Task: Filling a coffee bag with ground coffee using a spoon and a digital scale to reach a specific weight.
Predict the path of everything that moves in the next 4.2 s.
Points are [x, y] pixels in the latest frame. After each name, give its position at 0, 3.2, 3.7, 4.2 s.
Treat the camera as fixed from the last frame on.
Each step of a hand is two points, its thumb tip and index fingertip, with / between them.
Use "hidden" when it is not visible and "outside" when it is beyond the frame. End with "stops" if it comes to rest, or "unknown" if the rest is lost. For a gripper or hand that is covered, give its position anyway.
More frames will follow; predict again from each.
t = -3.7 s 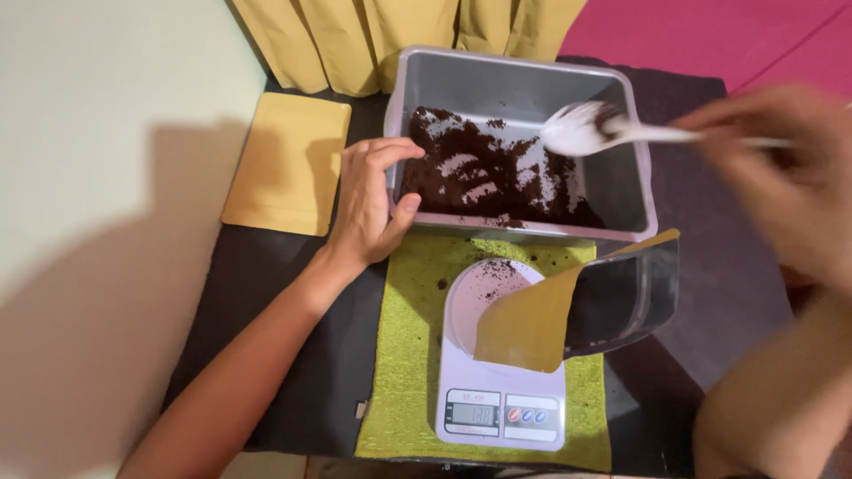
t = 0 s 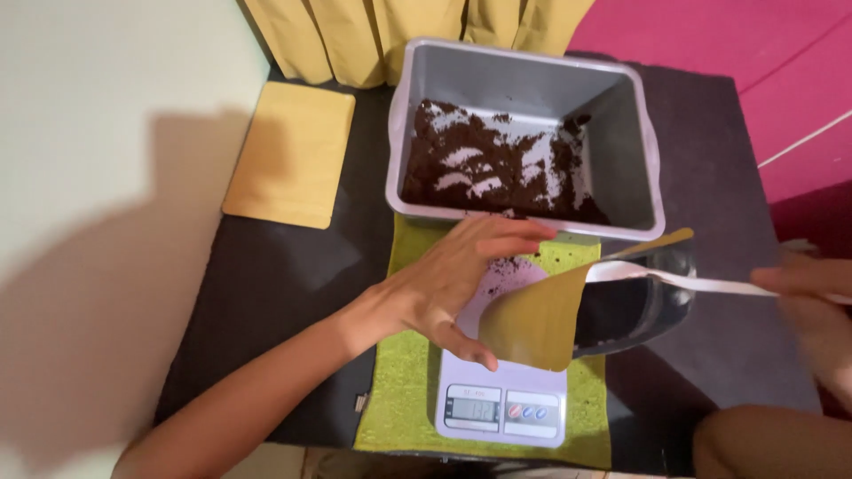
white plastic spoon: [699, 283] hidden hidden [617, 267]
left hand: [493, 369]/[539, 250] [444, 200]/[436, 159] [445, 195]/[436, 158] [444, 189]/[431, 160]

